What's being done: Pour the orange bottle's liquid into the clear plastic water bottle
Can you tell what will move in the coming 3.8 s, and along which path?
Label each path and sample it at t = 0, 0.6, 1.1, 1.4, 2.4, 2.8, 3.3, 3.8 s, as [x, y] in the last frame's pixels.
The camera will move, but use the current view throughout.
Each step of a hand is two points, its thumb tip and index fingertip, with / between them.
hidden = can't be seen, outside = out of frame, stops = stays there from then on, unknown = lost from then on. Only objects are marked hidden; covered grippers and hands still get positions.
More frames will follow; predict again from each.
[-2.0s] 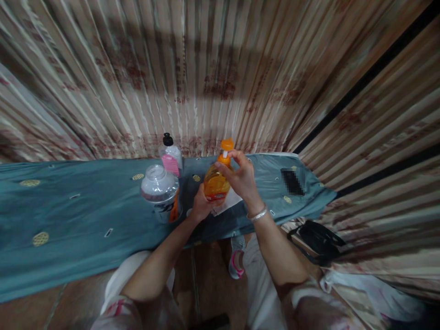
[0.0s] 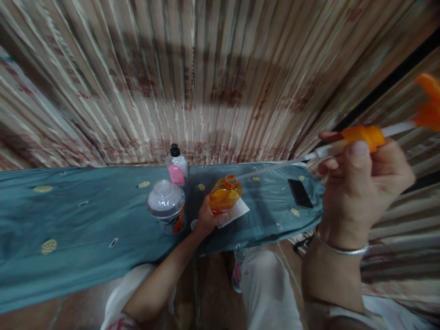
orange pump head with tube: [364, 138] [316, 145] [245, 158] [227, 167] [240, 181] [244, 186] [245, 178] [245, 178]
left hand: [228, 213]/[215, 195] [227, 213]/[215, 194] [228, 212]/[215, 196] [228, 212]/[216, 194] [222, 203]/[218, 195] [228, 211]/[217, 194] [228, 214]/[212, 191] unknown
right hand: [353, 140]/[341, 140] [312, 142]/[307, 152] [236, 160]/[239, 153] [230, 168]/[224, 163] [240, 178]/[234, 178] [248, 182]/[239, 180] [243, 190]/[237, 177] [217, 210]/[225, 187]

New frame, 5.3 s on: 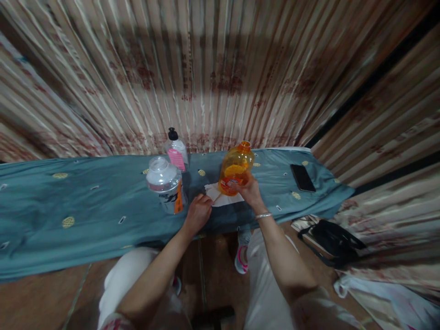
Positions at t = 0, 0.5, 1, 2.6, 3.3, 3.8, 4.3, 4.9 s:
orange translucent bottle: [236, 170] [232, 174] [232, 177] [231, 176] [231, 176] [232, 175] [229, 173] [225, 174]
clear plastic water bottle: [166, 185] [166, 185] [166, 189] [179, 188] [174, 189] [189, 178] [187, 178] [188, 184]
left hand: [216, 208]/[215, 198] [203, 210]/[207, 201] [182, 210]/[152, 194] [197, 219]/[182, 203] unknown
right hand: [226, 181]/[234, 172] [223, 189]/[231, 175] [221, 195]/[230, 180] [164, 211]/[181, 168] [163, 211]/[198, 151] [226, 186]/[236, 164] [220, 184]/[230, 173] [216, 188]/[228, 175]

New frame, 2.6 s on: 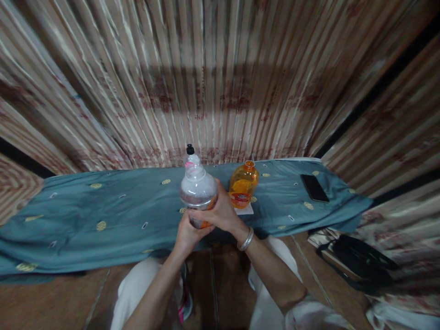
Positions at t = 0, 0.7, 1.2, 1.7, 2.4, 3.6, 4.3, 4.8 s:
clear plastic water bottle: [199, 194] [200, 192] [205, 187] [203, 187] [203, 193] hidden [198, 193] [197, 193]
right hand: [187, 214]/[200, 178] [191, 212]/[216, 163] [239, 195]/[247, 174] [232, 193]/[242, 183] [228, 196]/[239, 185] stops

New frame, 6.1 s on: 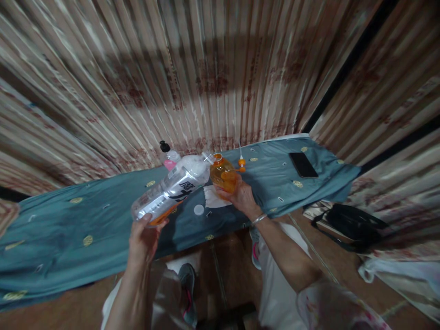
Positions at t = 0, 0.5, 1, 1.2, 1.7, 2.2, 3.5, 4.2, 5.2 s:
clear plastic water bottle: [173, 190] [173, 189] [174, 189] [174, 190] [175, 189] [175, 189] [176, 188] [175, 189] [184, 187]
left hand: [154, 211]/[150, 201] [154, 211]/[151, 201] [155, 211]/[152, 200] [155, 210]/[152, 199] [154, 209]/[151, 196] [155, 210]/[153, 200] [158, 208]/[154, 198] [156, 208]/[152, 198] [166, 208]/[162, 197]

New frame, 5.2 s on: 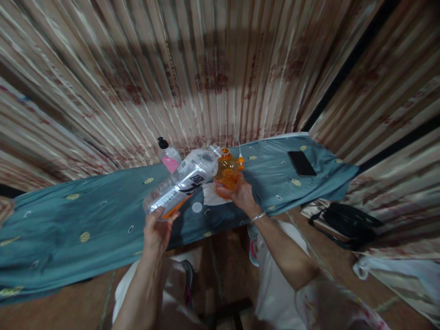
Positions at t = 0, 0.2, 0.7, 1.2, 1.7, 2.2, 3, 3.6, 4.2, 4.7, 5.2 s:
clear plastic water bottle: [183, 183] [184, 184] [187, 184] [184, 184] [176, 186] [175, 186] [180, 179] [176, 185] [178, 184] [176, 184] [174, 183]
left hand: [165, 205]/[161, 194] [162, 202]/[163, 194] [162, 197]/[165, 194] [160, 196]/[161, 194] [149, 198]/[155, 193] [147, 198]/[151, 190] [149, 186]/[156, 182] [146, 193]/[155, 189] [148, 194]/[157, 191] [146, 193]/[154, 189] [145, 193]/[152, 189]

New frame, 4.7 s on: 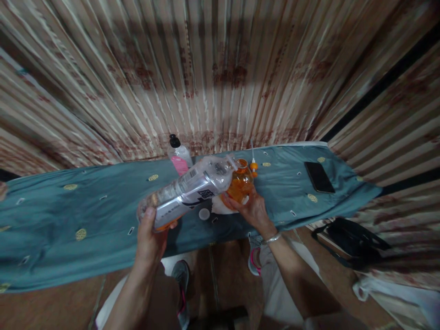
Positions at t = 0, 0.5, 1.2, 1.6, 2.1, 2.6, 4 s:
clear plastic water bottle: [188, 192] [187, 192] [182, 193] stops
left hand: [156, 204]/[162, 195] [155, 205]/[161, 195] [150, 207]/[156, 197] [146, 208]/[149, 197] stops

